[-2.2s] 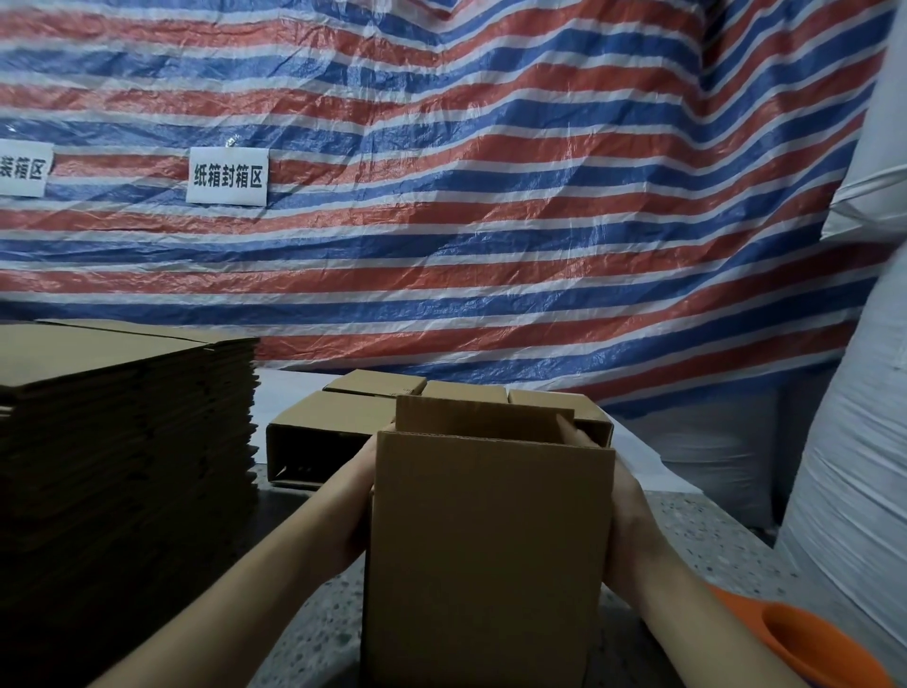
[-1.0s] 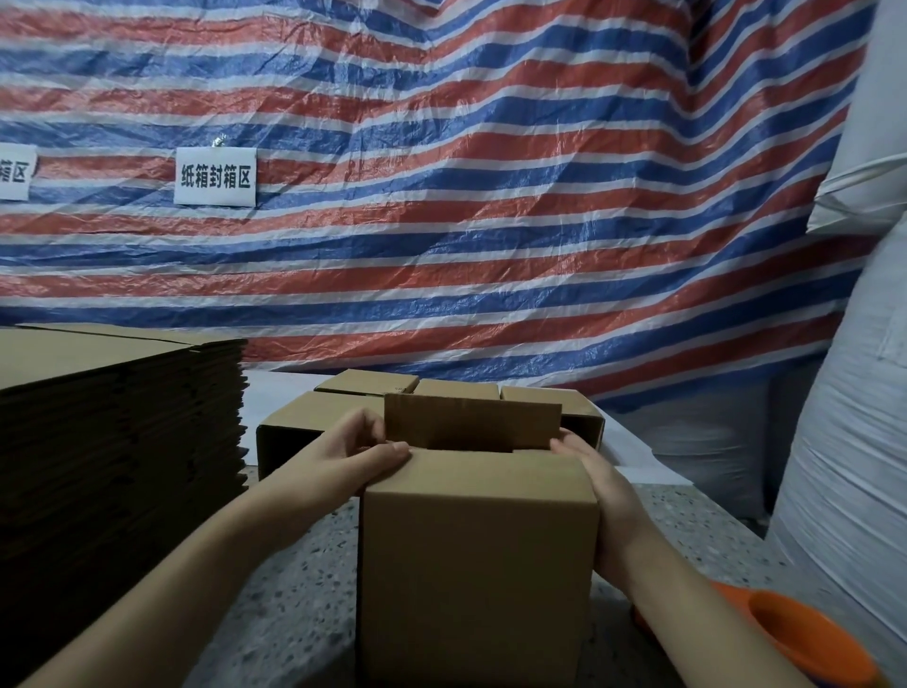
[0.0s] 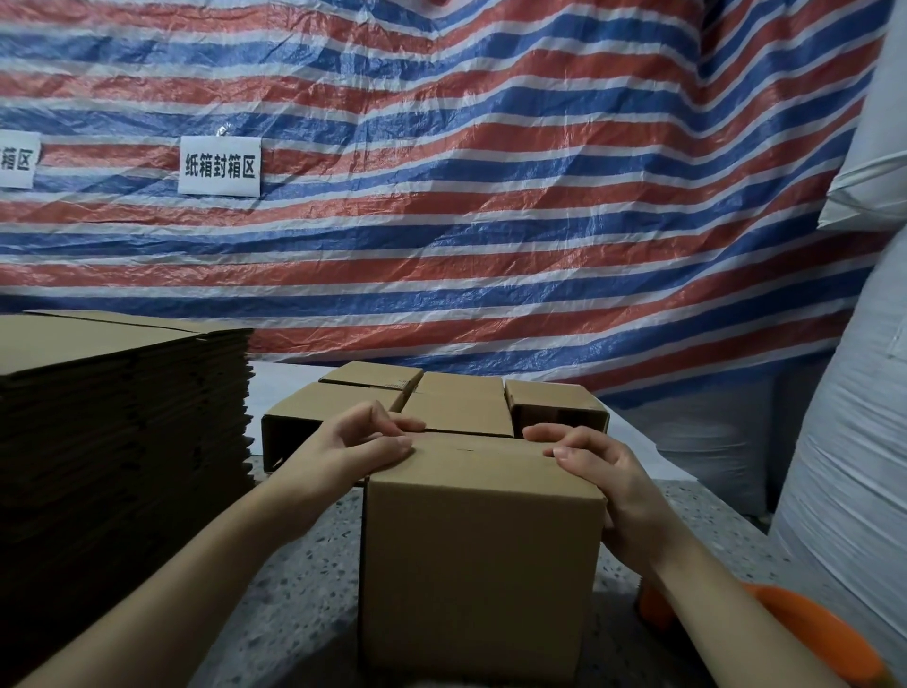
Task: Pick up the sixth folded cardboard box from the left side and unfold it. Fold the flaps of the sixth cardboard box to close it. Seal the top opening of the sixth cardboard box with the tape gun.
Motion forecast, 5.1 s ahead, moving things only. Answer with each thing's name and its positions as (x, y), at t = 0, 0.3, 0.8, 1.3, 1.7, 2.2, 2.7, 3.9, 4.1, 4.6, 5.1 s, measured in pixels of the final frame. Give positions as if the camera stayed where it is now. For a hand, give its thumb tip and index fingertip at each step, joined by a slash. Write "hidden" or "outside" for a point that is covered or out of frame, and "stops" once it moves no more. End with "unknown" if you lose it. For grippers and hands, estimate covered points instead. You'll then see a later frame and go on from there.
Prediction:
brown cardboard box: (479, 553) (479, 550) (490, 560) (482, 579) (489, 576) (486, 579) (486, 569) (470, 554) stops
orange and blue tape gun: (794, 631) (794, 631) (794, 631) (794, 631) (780, 662) (741, 634) (623, 350) (522, 380) (521, 381) (533, 388) (644, 373)
left hand: (407, 444)/(398, 447) (411, 442)/(418, 439) (552, 534)/(516, 442) (542, 520)/(519, 433) (567, 507)/(521, 440) (553, 490)/(516, 442) (533, 474)/(520, 446) (414, 346)/(436, 374) (414, 375)/(435, 382) (416, 375)/(437, 395) (391, 381)/(410, 401)
right hand: (552, 455)/(546, 464) (550, 457)/(547, 470) (536, 452)/(538, 466) (506, 457)/(498, 428) (692, 571)/(762, 607) (686, 609)/(748, 641) (622, 267)/(598, 323) (474, 329)/(504, 358) (473, 330)/(505, 361) (475, 339)/(523, 368) (556, 333)/(593, 355)

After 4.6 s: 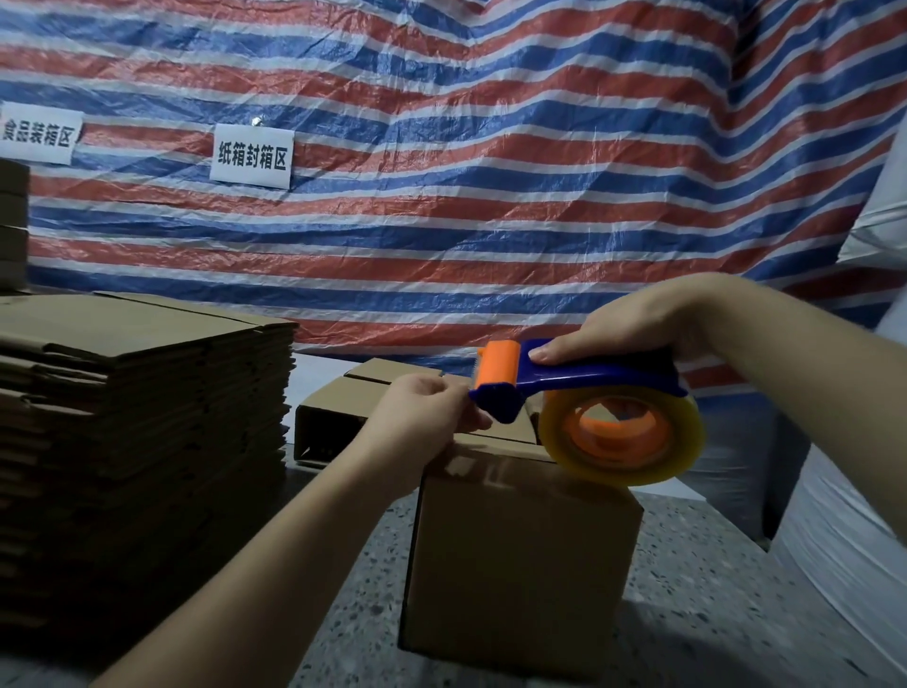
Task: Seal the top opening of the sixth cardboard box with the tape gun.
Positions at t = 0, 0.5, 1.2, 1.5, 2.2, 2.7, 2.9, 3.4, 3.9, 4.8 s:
orange and blue tape gun: (598, 407) (701, 400) (631, 413) (621, 412) (600, 412) (609, 411) (604, 414) (602, 414) (616, 411) (755, 440)
left hand: (467, 383)/(487, 403) (441, 386)/(460, 406) (444, 379)/(436, 405) (432, 409)/(415, 437) (424, 430)/(398, 457) (433, 445)/(414, 491) (433, 444)/(413, 494) (406, 406)/(409, 446) (450, 438)/(454, 413) (588, 463)/(545, 416)
right hand: (534, 356)/(564, 383) (604, 354)/(629, 376) (555, 384)/(591, 398) (548, 386)/(585, 412) (534, 401)/(584, 409) (530, 399)/(583, 406) (528, 400)/(580, 406) (528, 399)/(579, 405) (536, 400)/(591, 401) (609, 428)/(663, 428)

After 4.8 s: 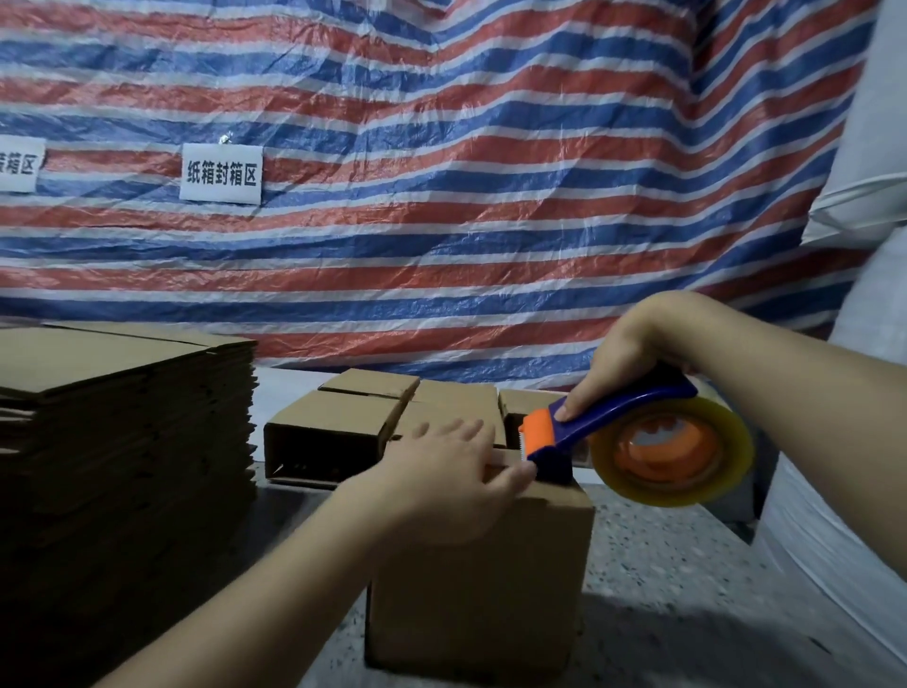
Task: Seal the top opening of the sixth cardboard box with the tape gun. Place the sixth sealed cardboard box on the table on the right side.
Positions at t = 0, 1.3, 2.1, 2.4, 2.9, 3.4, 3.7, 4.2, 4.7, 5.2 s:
brown cardboard box: (479, 565) (475, 561) (477, 563) (474, 570) (477, 565) (474, 564) (476, 565) (481, 569) (475, 561) (476, 492)
orange and blue tape gun: (645, 436) (701, 438) (676, 595) (693, 620) (704, 627) stops
left hand: (533, 463)/(498, 419) (607, 523)/(545, 458) (607, 521)/(570, 445) (607, 522)/(569, 446) (602, 517)/(571, 445) (600, 528)/(569, 441) (601, 542)/(562, 427) (598, 506)/(558, 394) (424, 448)/(418, 481) (386, 409)/(403, 419)
right hand: (558, 426)/(615, 422) (617, 416)/(667, 428) (627, 586)/(686, 585) (631, 607)/(685, 612) (579, 444)/(567, 509) (558, 475)/(533, 519) (589, 434)/(566, 451) (588, 454)/(536, 501) (546, 457)/(515, 507) (573, 433)/(547, 419)

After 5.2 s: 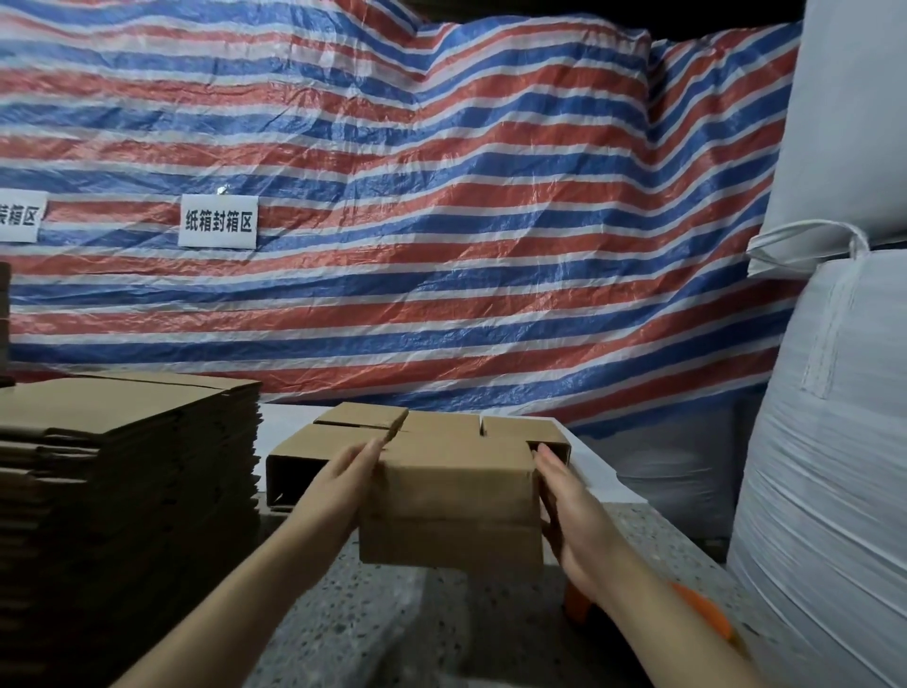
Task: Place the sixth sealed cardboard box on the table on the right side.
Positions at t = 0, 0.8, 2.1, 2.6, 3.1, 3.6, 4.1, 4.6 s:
brown cardboard box: (451, 504) (456, 563) (599, 464) (576, 488) (551, 468) (551, 463) (528, 497) (528, 497)
left hand: (376, 438)/(391, 446) (413, 526)/(406, 538) (523, 496)/(512, 438) (512, 504)/(497, 527) (493, 488)/(474, 513) (500, 488)/(481, 515) (498, 464)/(472, 507) (387, 505)/(371, 558)
right hand: (531, 452)/(511, 442) (544, 521)/(504, 536) (642, 506)/(619, 476) (603, 528)/(602, 494) (579, 505)/(588, 508) (586, 489)/(610, 507) (558, 448)/(586, 470) (472, 532)/(484, 557)

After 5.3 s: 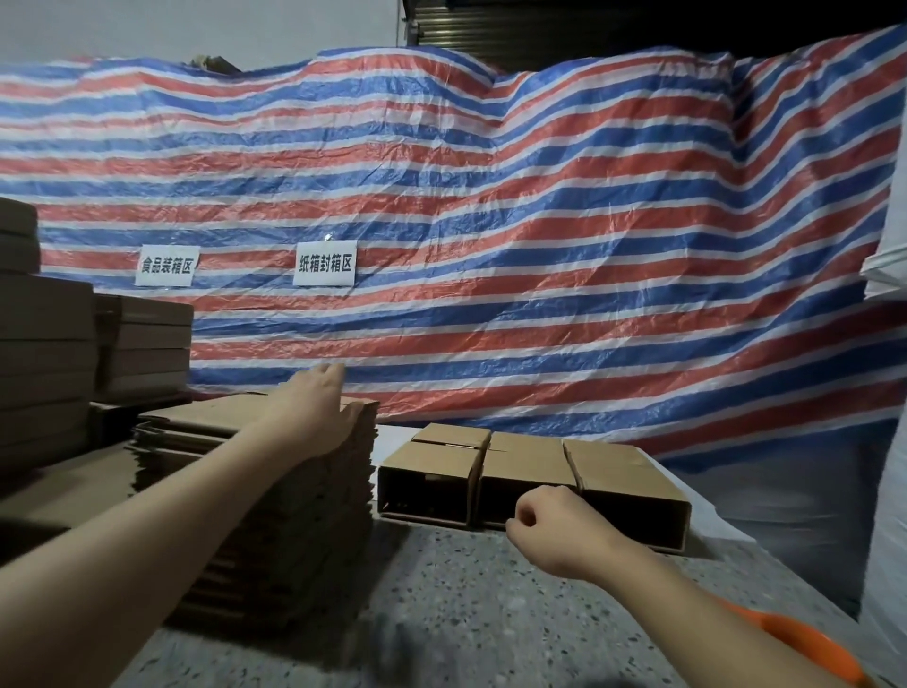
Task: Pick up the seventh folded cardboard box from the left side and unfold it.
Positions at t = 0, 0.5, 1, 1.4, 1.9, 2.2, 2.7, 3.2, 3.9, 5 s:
brown cardboard box with printed code: (234, 413) (255, 415) (270, 397) (400, 359) (526, 451) (542, 545) (541, 520) (544, 538) (538, 543) (549, 552)
left hand: (360, 398)/(342, 355) (313, 438)/(308, 429) (311, 391)/(315, 392) (390, 309)/(398, 317) (462, 348)/(445, 339) (476, 430)/(464, 437) (474, 415)/(462, 421) (464, 431)/(457, 446) (467, 433)/(463, 446) (477, 456)/(500, 457)
right hand: (506, 517)/(526, 541) (481, 514)/(503, 532) (477, 497)/(498, 517) (538, 310)/(554, 328) (624, 343)/(612, 368) (630, 439)/(622, 461) (622, 418)/(603, 452) (621, 451)/(594, 459) (611, 450)/(580, 471) (616, 447)/(579, 464)

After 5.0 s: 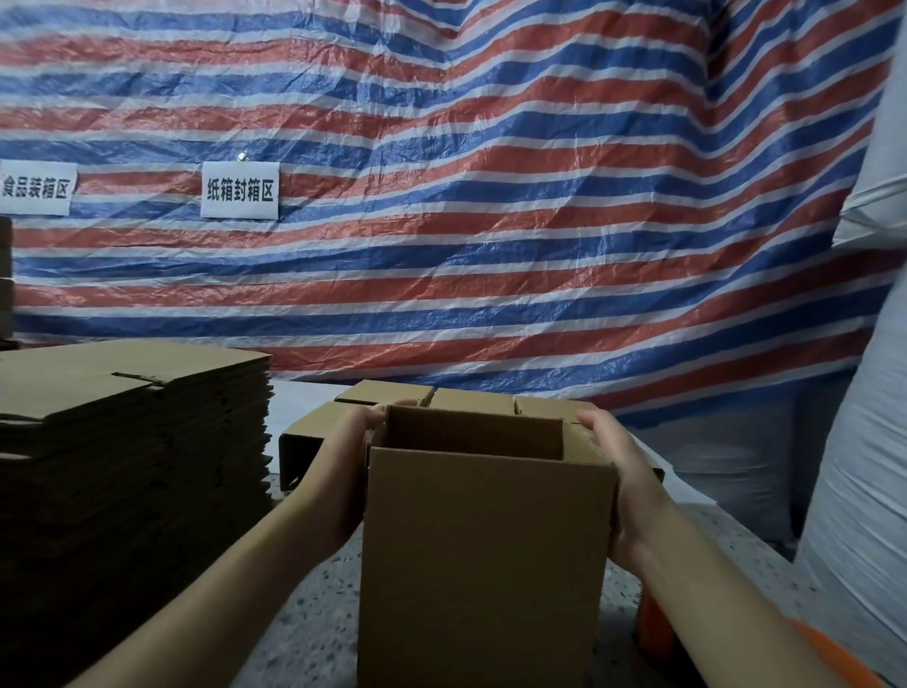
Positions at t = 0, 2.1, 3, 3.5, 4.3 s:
brown cardboard box with printed code: (486, 553) (486, 559) (484, 561) (483, 565) (484, 575)
left hand: (389, 420)/(425, 421) (416, 453)/(403, 411) (417, 442)/(418, 466) (419, 459)/(399, 413) (419, 463)/(403, 468)
right hand: (583, 404)/(533, 429) (538, 489)/(520, 464) (536, 468)/(526, 464) (547, 478)/(525, 453) (550, 472)/(544, 488)

